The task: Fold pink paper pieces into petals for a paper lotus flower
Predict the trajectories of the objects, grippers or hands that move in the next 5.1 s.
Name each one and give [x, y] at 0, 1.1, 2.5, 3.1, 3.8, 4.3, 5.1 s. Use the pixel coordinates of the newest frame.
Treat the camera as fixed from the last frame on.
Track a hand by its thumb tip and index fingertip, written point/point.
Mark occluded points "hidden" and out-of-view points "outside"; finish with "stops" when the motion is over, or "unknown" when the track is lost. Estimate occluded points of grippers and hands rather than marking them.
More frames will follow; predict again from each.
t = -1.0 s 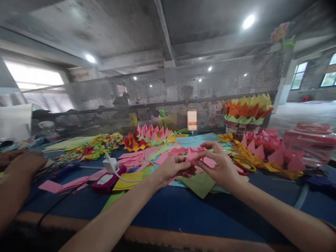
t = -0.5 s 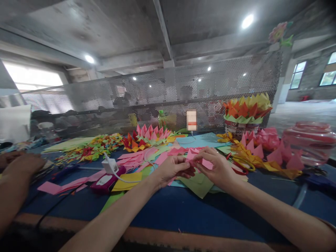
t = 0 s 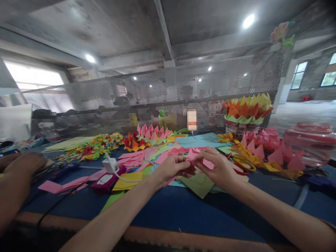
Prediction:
right hand: [199, 161]/[196, 163] [199, 161]/[196, 163] [198, 161]/[195, 162] [198, 162]/[193, 162] [199, 162]/[193, 163] [199, 164]/[192, 163] [202, 167]/[196, 171]

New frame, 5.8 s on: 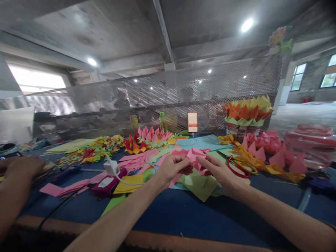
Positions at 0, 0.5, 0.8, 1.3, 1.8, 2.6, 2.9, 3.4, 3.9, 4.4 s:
right hand: [199, 158]/[199, 165] [195, 166]/[204, 176] stops

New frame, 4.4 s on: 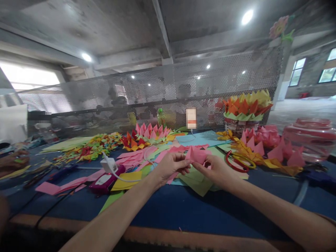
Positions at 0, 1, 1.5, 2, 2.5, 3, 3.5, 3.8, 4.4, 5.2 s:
right hand: [194, 163]/[202, 171] [194, 163]/[201, 171] [194, 163]/[202, 171] [194, 163]/[200, 169] [195, 163]/[202, 171] [194, 162]/[199, 168] [194, 162]/[199, 170] [193, 162]/[198, 169] [194, 161]/[197, 168] [197, 159]/[196, 153]

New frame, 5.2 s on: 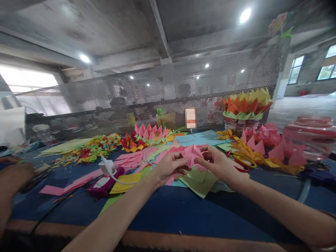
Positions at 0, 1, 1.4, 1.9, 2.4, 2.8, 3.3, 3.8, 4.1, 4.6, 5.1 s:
left hand: [190, 160]/[190, 162] [193, 165]/[193, 166] [193, 165]/[192, 170] [193, 167]/[193, 171] [193, 169]/[193, 171] [193, 172]/[194, 172] [193, 165]/[195, 171] [192, 165]/[194, 170] [192, 164]/[194, 170] [192, 165]/[194, 169] [193, 164]/[191, 170]
right hand: [197, 159]/[196, 153] [197, 162]/[195, 164] [197, 163]/[192, 162] [196, 163]/[191, 164] [198, 163]/[193, 166] [200, 165]/[195, 168] [201, 167]/[195, 170] [201, 167]/[195, 169] [201, 166]/[194, 168] [200, 166]/[194, 168] [199, 158]/[195, 145]

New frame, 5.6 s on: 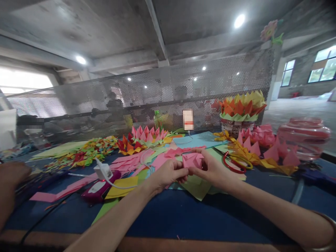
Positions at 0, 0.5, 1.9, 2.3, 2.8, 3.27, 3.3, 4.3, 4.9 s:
left hand: [194, 171]/[189, 178] [193, 170]/[191, 176] [193, 170]/[190, 176] [191, 167]/[189, 173] [190, 165]/[187, 171] [191, 166]/[186, 172] [191, 166]/[186, 171] [188, 162]/[186, 164] [185, 159]/[183, 159]
right hand: [191, 169]/[190, 152] [191, 167]/[190, 151] [192, 168]/[190, 152] [193, 160]/[191, 152] [192, 163]/[194, 170] [191, 164]/[194, 169] [192, 163]/[194, 168] [195, 159]/[199, 164] [195, 158]/[195, 164]

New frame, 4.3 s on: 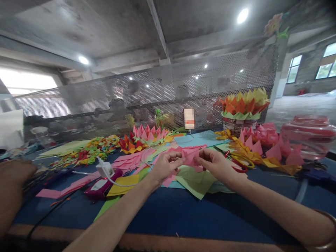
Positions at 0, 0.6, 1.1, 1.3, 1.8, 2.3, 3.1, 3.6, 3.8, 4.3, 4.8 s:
folded pink paper petal: [190, 157] [188, 157] [188, 157] [188, 157] [190, 159] [195, 166] [192, 171] [191, 171] [192, 170] [189, 165] [190, 159]
left hand: [188, 160]/[186, 162] [185, 158]/[183, 157] [185, 158]/[184, 159] [186, 160]/[186, 159] [187, 164]/[189, 158] [183, 164]/[186, 167] [190, 174]/[189, 176] [190, 172]/[189, 175] [191, 171]/[188, 175] [188, 164]/[186, 168] [184, 159]/[184, 163]
right hand: [195, 158]/[199, 162] [195, 157]/[195, 163] [196, 158]/[191, 157] [196, 159]/[193, 159] [199, 160]/[194, 160] [196, 169]/[193, 165] [198, 173]/[196, 176] [199, 171]/[197, 172] [197, 171]/[197, 172] [193, 164]/[195, 166] [194, 157]/[194, 160]

